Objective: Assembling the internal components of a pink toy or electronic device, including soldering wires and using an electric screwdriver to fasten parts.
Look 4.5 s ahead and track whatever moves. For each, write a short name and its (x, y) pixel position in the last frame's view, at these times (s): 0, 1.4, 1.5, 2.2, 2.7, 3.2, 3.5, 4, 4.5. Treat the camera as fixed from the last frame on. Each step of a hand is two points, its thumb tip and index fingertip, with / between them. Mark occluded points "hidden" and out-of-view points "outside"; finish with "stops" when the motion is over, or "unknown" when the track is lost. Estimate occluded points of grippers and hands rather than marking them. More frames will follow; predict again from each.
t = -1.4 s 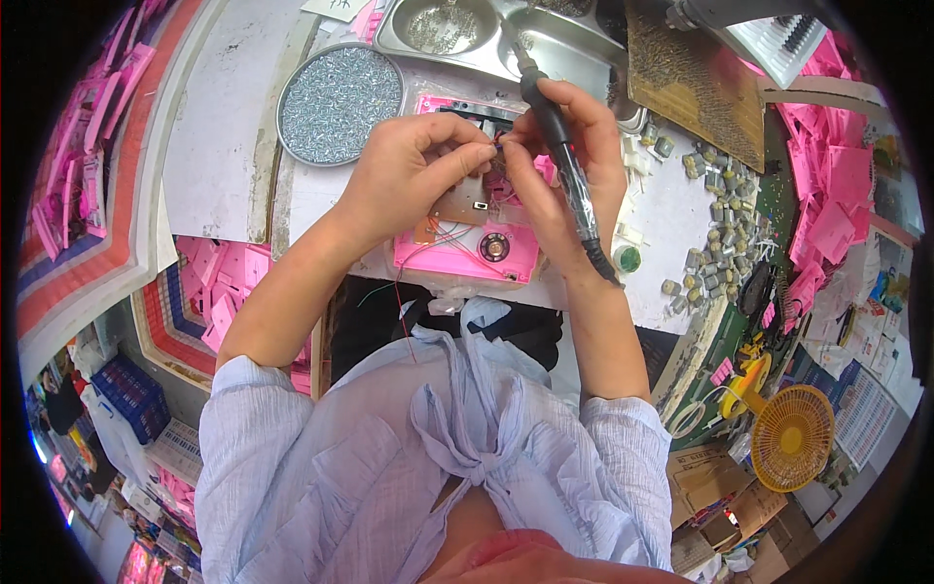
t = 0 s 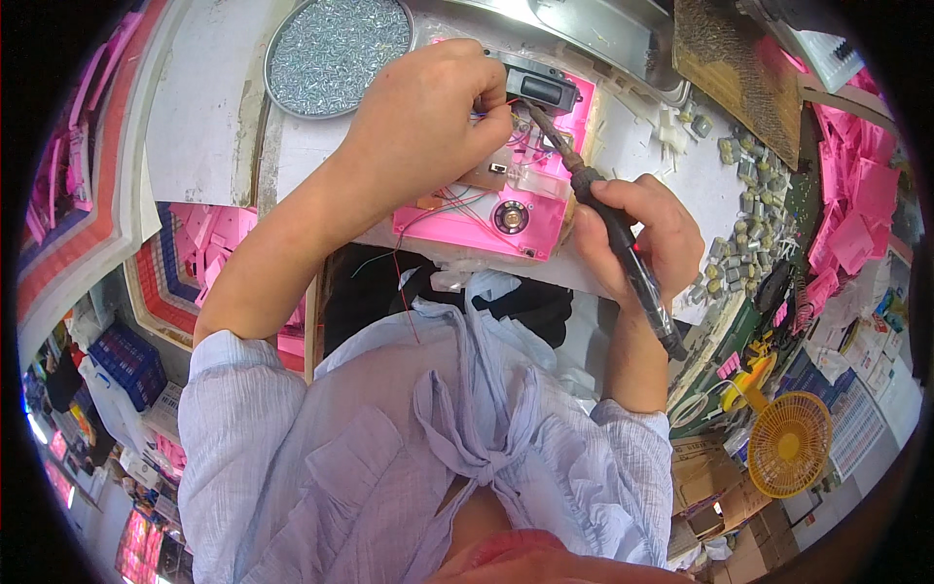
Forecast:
black soldering iron: (606, 212) (603, 199) (604, 200) (632, 230) (672, 263) (650, 239) (626, 214) (610, 200) (608, 196)
left hand: (500, 110)/(479, 104) (501, 107)/(482, 104) (500, 106)/(483, 105) (501, 105)/(480, 103) (484, 129)/(478, 114) (494, 110)/(483, 97) stops
right hand: (564, 208)/(601, 185) (576, 196)/(596, 176) (576, 196)/(596, 176) (607, 225)/(637, 208) (648, 258)/(685, 248) (628, 234)/(661, 217) (600, 213)/(631, 190) (584, 198)/(605, 179) (582, 192)/(602, 174)

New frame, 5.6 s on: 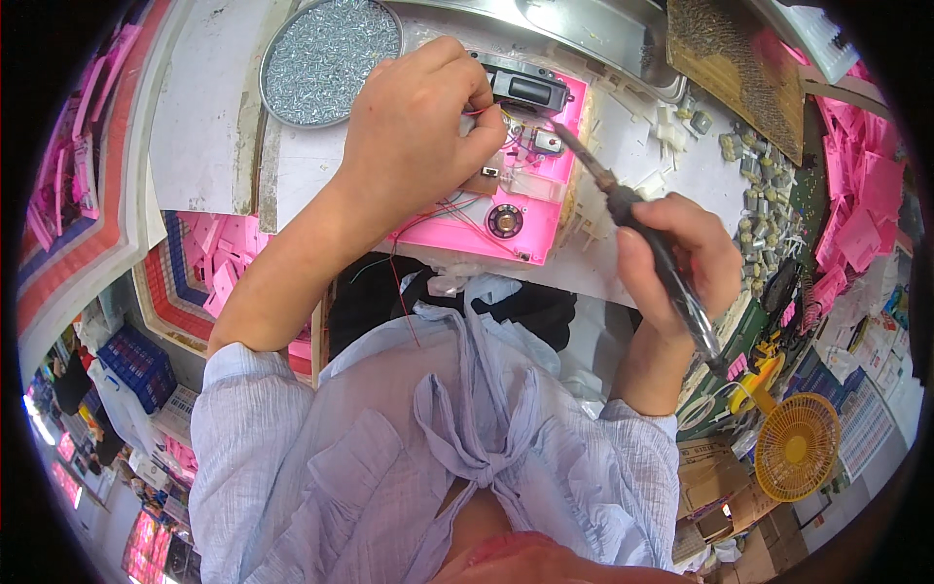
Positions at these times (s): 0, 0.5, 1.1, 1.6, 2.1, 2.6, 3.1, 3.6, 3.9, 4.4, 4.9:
black soldering iron: (638, 228) (698, 180) (696, 184) (723, 225) (708, 224) (670, 238) (666, 232) (666, 235) (663, 230) (673, 279) (633, 278)
thin red wire: (482, 111) (479, 109) (477, 108) (466, 89) stops
thin white wire: (458, 215) (458, 215) (458, 215) hidden hidden hidden hidden hidden hidden hidden (500, 197)
left hand: (487, 107)/(471, 105) (482, 111)/(466, 109) (484, 112)/(469, 106) (496, 151)/(496, 129) (506, 191)/(516, 172) (494, 178)/(507, 168) (496, 166)/(503, 158) (501, 170)/(502, 163) (499, 184)/(501, 174) (494, 193)/(494, 180) (487, 190)/(491, 179)
right hand: (611, 228)/(647, 205) (669, 235)/(708, 153) (675, 237)/(709, 168) (718, 259)/(739, 216) (740, 255)/(727, 221) (642, 235)/(675, 234) (641, 226)/(669, 224) (641, 226)/(667, 227) (639, 221)/(664, 227) (676, 294)/(692, 276) (631, 285)/(648, 269)

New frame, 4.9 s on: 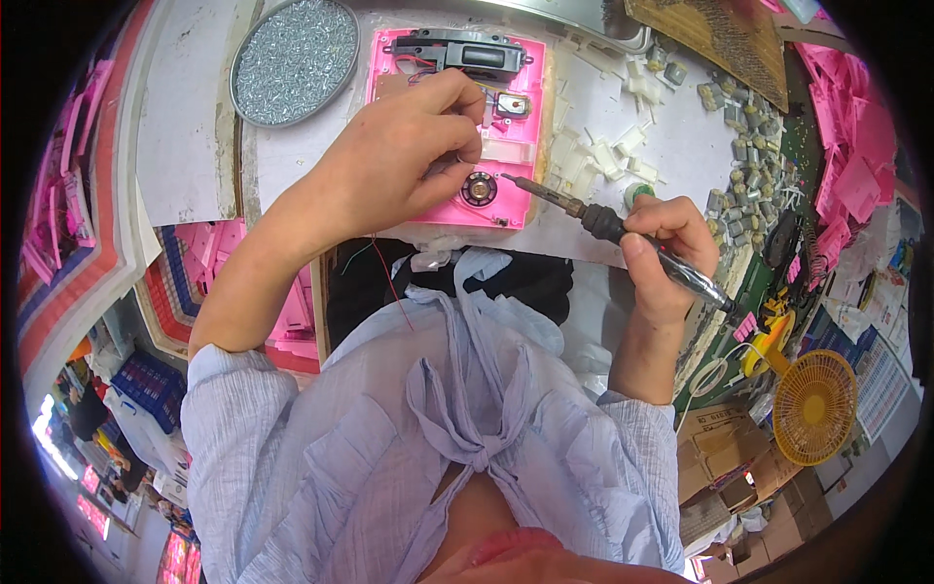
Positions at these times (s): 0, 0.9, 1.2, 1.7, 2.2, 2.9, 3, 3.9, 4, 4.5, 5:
black soldering iron: (619, 234) (588, 214) (592, 220) (594, 221) (580, 214) (595, 220) (593, 218) (660, 220) (699, 217) (742, 247) (739, 243)
right hand: (617, 241)/(633, 223) (586, 219)/(599, 204) (587, 224)/(603, 207) (589, 223)/(607, 210) (573, 206)/(593, 204) (592, 210)/(610, 211) (590, 208)/(608, 209) (687, 215)/(684, 214) (733, 242)/(722, 204) (756, 249)/(735, 241) (751, 242)/(727, 240)

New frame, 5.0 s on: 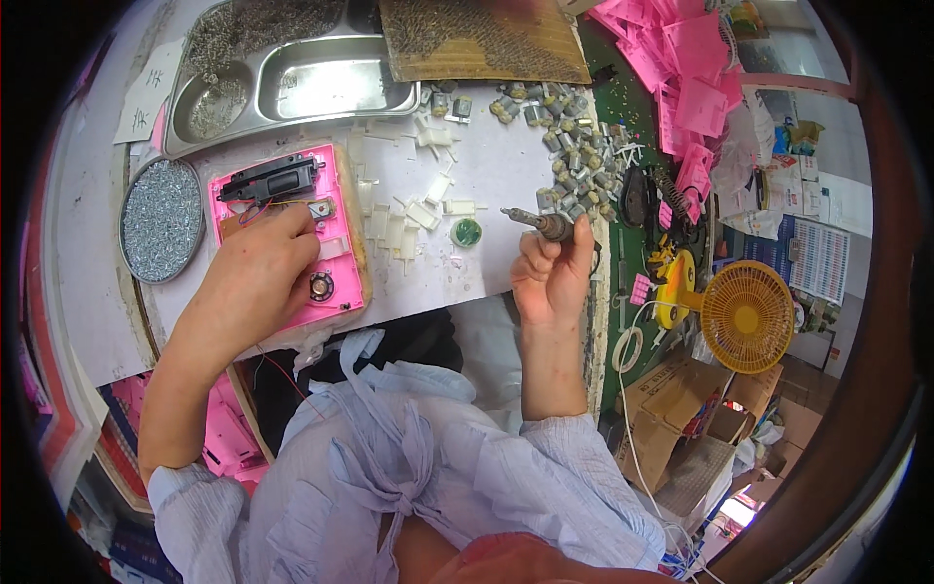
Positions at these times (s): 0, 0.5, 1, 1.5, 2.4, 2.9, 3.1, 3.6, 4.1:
black soldering iron: (555, 228) (539, 222) (536, 222) (561, 214) (690, 309) (659, 232) (638, 192) stops
left hand: (302, 278)/(297, 265) (304, 281)/(301, 265) (302, 281)/(301, 264) (264, 253)/(255, 231) (282, 229)/(277, 214) (280, 233)/(274, 218) (286, 237)/(284, 219) (307, 233)/(315, 207) (310, 225)/(303, 219)
right hand: (586, 217)/(559, 228) (574, 213)/(545, 227) (572, 214)/(542, 225) (610, 233)/(588, 214) (687, 291)/(689, 292) (649, 223)/(642, 215) (403, 205)/(419, 201) (333, 206)/(358, 199) (348, 199)/(360, 189)

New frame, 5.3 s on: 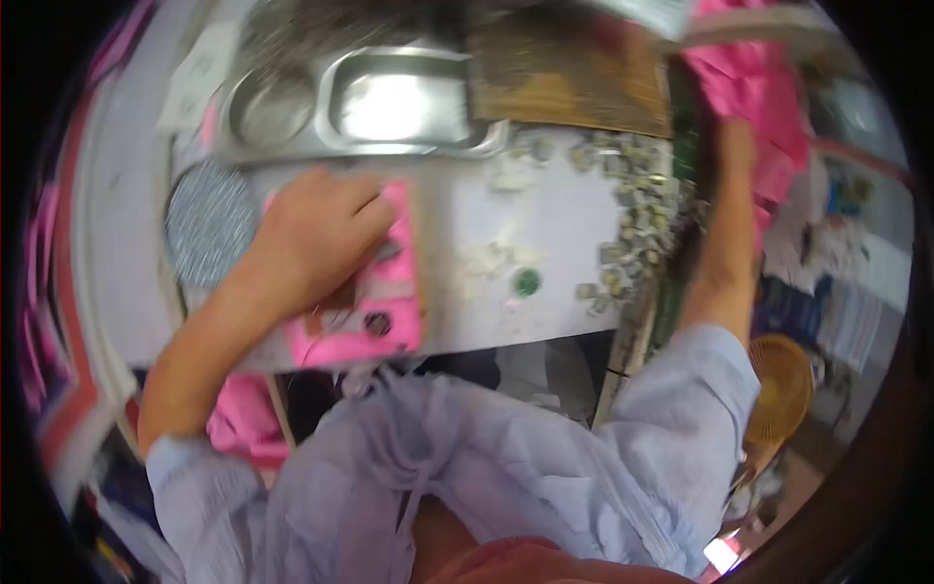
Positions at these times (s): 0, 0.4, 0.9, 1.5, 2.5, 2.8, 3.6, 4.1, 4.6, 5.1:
pink plastic back cover: hidden (770, 131) (520, 174) (227, 237) (258, 242) (262, 238) (363, 260) (353, 269) stops
left hand: (367, 237)/(370, 219) (386, 217)/(387, 200) (378, 335)/(398, 277) (191, 261)/(210, 227) (232, 271)/(247, 233) (238, 269)/(253, 231) (323, 292)/(288, 214) (313, 307)/(283, 253) (219, 248)/(209, 221) (204, 219)/(198, 224)
right hand: (713, 131)/(716, 129) (797, 148)/(796, 133) (572, 313)/(584, 234) (390, 327)/(409, 317) (392, 315)/(401, 301) (392, 316)/(402, 302) (410, 300)/(439, 232) (398, 308)/(389, 247) (399, 299)/(408, 261) (222, 188)/(228, 176)

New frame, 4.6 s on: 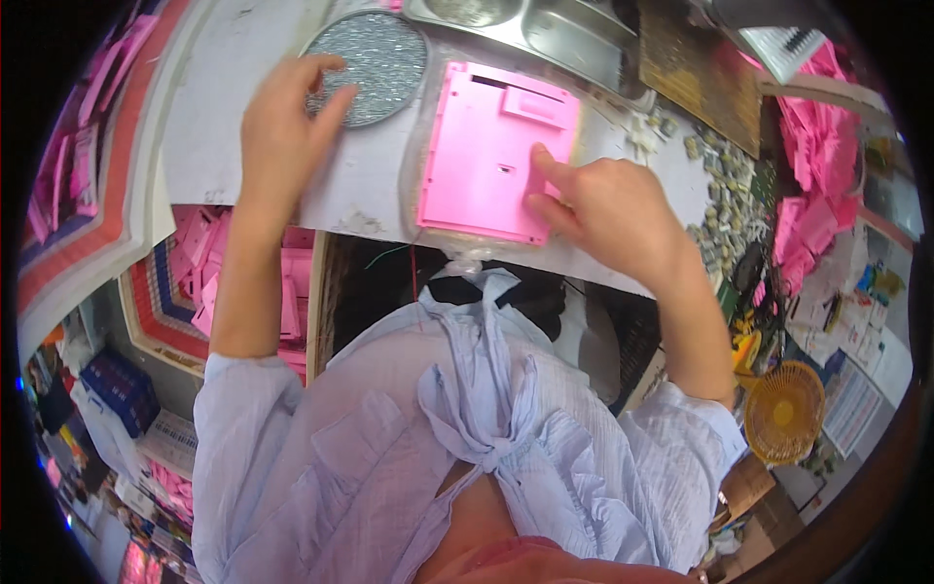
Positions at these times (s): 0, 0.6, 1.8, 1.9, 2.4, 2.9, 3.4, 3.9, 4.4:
left hand: (350, 99)/(349, 70) (335, 73)/(322, 78) (453, 104)/(435, 88) (429, 103)/(411, 86) (328, 65)/(327, 59) (482, 177)/(466, 171) (511, 207)/(518, 196) (360, 63)/(347, 55) (340, 69)/(327, 67)
right hand: (536, 197)/(546, 169) (363, 53)/(368, 47) (502, 42)/(520, 36) (432, 35)/(438, 25) (369, 37)/(374, 33) (527, 80)/(537, 74) (556, 168)/(564, 154) (732, 89)/(744, 74) unknown

